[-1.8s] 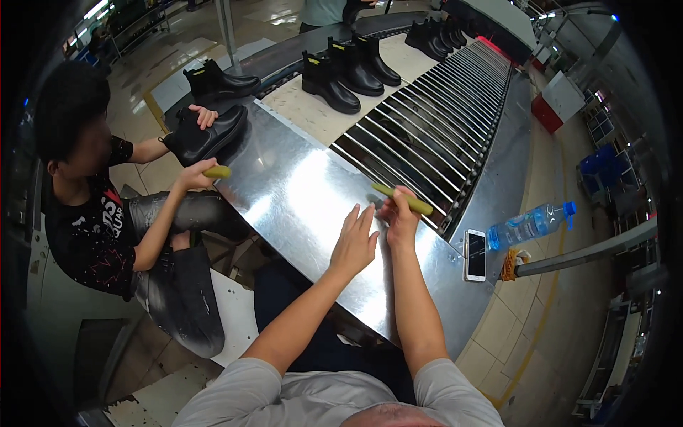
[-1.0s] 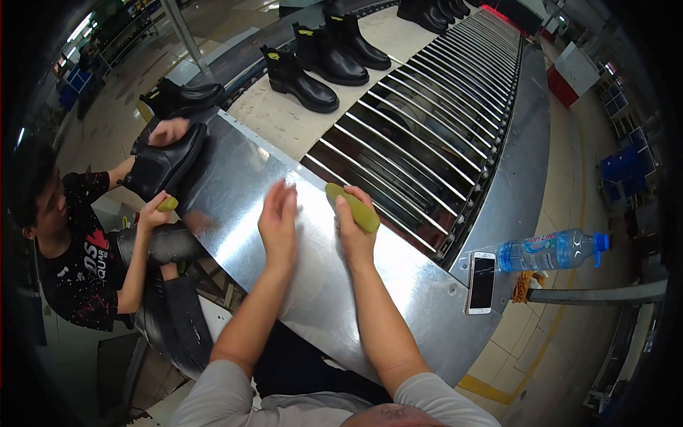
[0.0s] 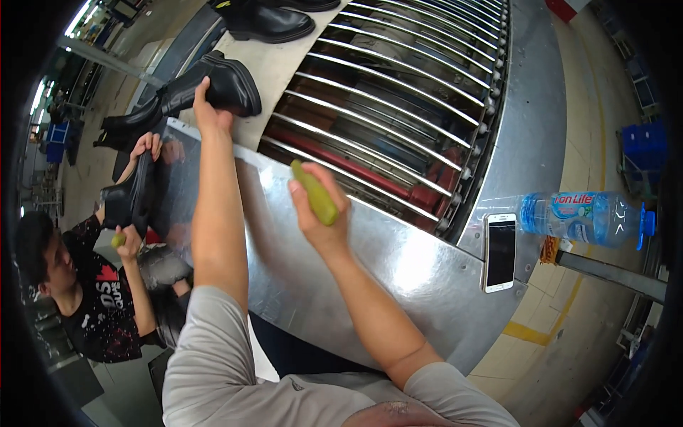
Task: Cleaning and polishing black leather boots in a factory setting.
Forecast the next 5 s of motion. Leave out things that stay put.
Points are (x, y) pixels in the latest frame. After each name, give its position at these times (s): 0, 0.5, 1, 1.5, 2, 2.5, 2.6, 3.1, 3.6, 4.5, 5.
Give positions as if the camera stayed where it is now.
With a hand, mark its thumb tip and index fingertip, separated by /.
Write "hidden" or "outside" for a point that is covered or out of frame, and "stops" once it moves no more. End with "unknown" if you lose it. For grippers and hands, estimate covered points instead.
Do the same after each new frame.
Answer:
olive-green polishing stick: (314, 192) (329, 163) (356, 161) (332, 190) (335, 232) (357, 286) (349, 297) (360, 320) (343, 401) (350, 356) (314, 310)
black leather ankle boot: (213, 88) (273, 294) (273, 305) (271, 307) (274, 302) (272, 306) (272, 307) (274, 307) (283, 306) (259, 353) (261, 358)
left hand: (206, 78)/(210, 74) (275, 283)/(273, 259) (295, 279)/(301, 266) (295, 278)/(302, 268) (299, 279)/(303, 271) (294, 279)/(300, 271) (296, 280)/(301, 273) (297, 275)/(301, 269) (292, 270)/(295, 264) (276, 345)/(249, 322) (286, 355)/(255, 327)
right hand: (296, 182)/(309, 166) (312, 155)/(320, 141) (384, 133)/(347, 142) (327, 153)/(314, 175) (332, 211)/(319, 219) (370, 271)/(344, 277) (355, 291)/(334, 288) (359, 318)/(343, 311) (305, 396)/(322, 376) (317, 352)/(312, 334) (300, 285)/(292, 292)

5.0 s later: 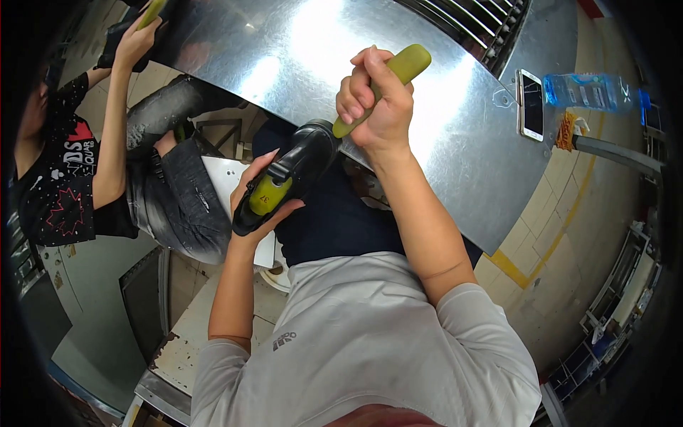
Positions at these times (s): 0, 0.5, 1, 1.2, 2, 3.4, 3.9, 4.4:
olive-green polishing stick: (381, 90) (348, 76) (346, 74) (344, 88) (336, 98) (329, 77) (373, 85) (367, 115)
black leather ankle boot: (288, 174) (272, 175) (268, 168) (269, 167) (268, 170) (284, 189) (285, 178) (277, 174)
left hand: (303, 202)/(272, 155) (275, 197)/(258, 162) (271, 184)/(257, 155) (269, 181)/(258, 154) (279, 181)/(260, 160) (277, 190)/(263, 168) (287, 195)/(258, 163) (286, 189)/(258, 159)
right hand: (375, 53)/(359, 66) (321, 67)/(315, 81) (328, 50)/(323, 72) (284, 100)/(298, 102) (308, 81)/(314, 103) (296, 72)/(308, 87) (343, 71)/(325, 77) (340, 103)/(337, 116)

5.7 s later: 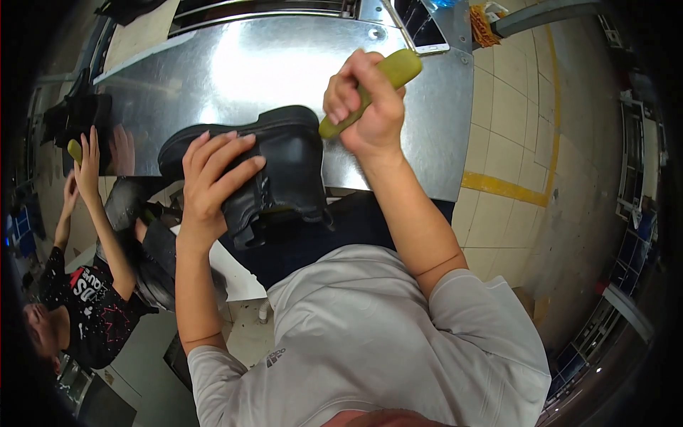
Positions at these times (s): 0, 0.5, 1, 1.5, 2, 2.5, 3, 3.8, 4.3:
olive-green polishing stick: (369, 94) (359, 92) (301, 94) (276, 83) (280, 92) (212, 104) (114, 129) (317, 53) (293, 145)
black leather ankle boot: (261, 171) (264, 182) (273, 180) (267, 173) (268, 178) (267, 176) (280, 168) (269, 109) (244, 127)
left hand: (249, 190)/(256, 160) (268, 210)/(267, 178) (285, 211)/(293, 183) (283, 195)/(300, 171) (294, 194)/(310, 180) (299, 196)/(314, 182) (275, 182)/(298, 160) (242, 130)/(223, 92) (216, 75)/(213, 69)
right hand: (363, 56)/(348, 75) (328, 76)/(325, 89) (250, 115)/(264, 118) (247, 68)/(259, 80) (245, 76)/(260, 87) (181, 120)/(201, 122) (101, 163)/(120, 151) (285, 66)/(279, 59) (263, 145)/(262, 123)

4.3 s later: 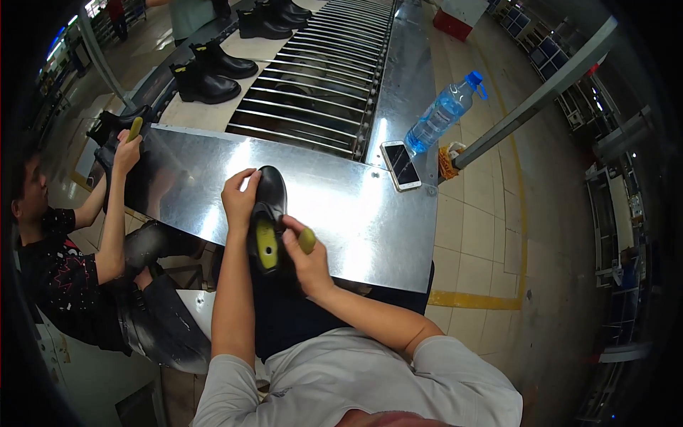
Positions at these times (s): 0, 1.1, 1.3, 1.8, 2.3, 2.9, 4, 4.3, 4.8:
olive-green polishing stick: (305, 241) (309, 151) (302, 151) (302, 206) (302, 205) (366, 209) (340, 191) (335, 179) (283, 157)
black leather ankle boot: (269, 222) (253, 247) (254, 252) (252, 232) (257, 256) (259, 209) (248, 219) stops
left hand: (256, 176)/(253, 170) (269, 288)/(241, 258) (271, 291)/(242, 263) (269, 270)/(250, 251) (246, 302)/(229, 271) (182, 218)/(171, 192) (320, 240)/(304, 222) (325, 241)/(306, 233) (325, 235)/(308, 227)
right hand: (287, 235)/(286, 221) (300, 129)/(290, 148) (288, 136)/(282, 154) (303, 180)/(293, 196) (289, 210)/(291, 200) (361, 186)/(359, 184) (326, 174)/(331, 176) (318, 165)/(324, 167) (272, 144)/(275, 150)

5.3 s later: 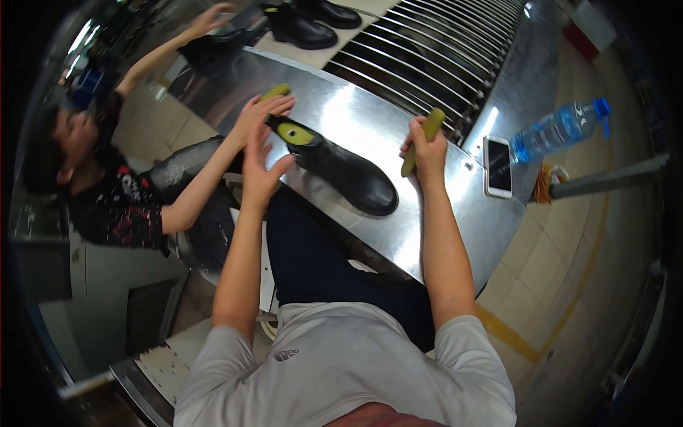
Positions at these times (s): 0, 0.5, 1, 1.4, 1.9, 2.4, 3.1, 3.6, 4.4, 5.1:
olive-green polishing stick: (423, 141) (429, 136) (432, 129) (444, 130) (430, 141) (430, 151) (409, 107) (339, 7) (342, 11) (424, 153)
black leather ankle boot: (335, 168) (344, 213) outside outside hidden hidden hidden hidden hidden hidden
black leather ankle boot: (328, 12) (328, 12) (328, 12) (328, 12) (328, 12) (328, 12) (328, 12) (317, 21) (327, 32) (389, 172)
left hand: (292, 156)/(260, 121) (335, 232)/(316, 207) outside outside (116, 320)/(100, 323) (339, 129)/(329, 112) (333, 125)/(320, 105) (337, 126)/(324, 106) (341, 119)/(328, 101) (337, 108)/(324, 93)
right hand: (412, 123)/(411, 124) (420, 120)/(419, 120) (422, 112)/(419, 117) (433, 113)/(431, 116) (435, 120)/(420, 127) (429, 137)/(420, 131) (394, 103)/(397, 99) (320, 15)/(337, 2) (325, 25)/(338, 23) (406, 171)/(394, 146)

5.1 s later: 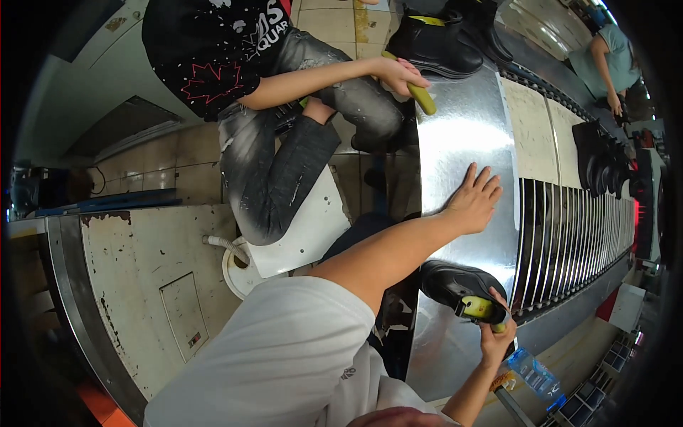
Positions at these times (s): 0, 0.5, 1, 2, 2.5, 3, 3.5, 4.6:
olive-green polishing stick: (498, 326) (478, 331) (475, 320) (476, 328) (476, 330) (477, 332) (480, 331) (490, 294)
black leather ankle boot: (462, 291) (462, 274) (461, 266) (447, 261) (429, 257) (468, 280) (430, 262) (380, 286)
left hand: (491, 211)/(497, 187) (486, 201)/(492, 179) (477, 194)/(482, 204) (414, 158)/(440, 205) (383, 175)/(417, 234) (454, 200)/(478, 226) (398, 262)/(436, 236) (381, 289)/(407, 282)
right hand: (478, 319)/(491, 296) (505, 333)/(508, 320) (502, 315)/(503, 306) (504, 326)/(505, 316) (503, 332)/(507, 322) (505, 330)/(507, 319) (502, 324)/(506, 311) (508, 278)/(497, 270)

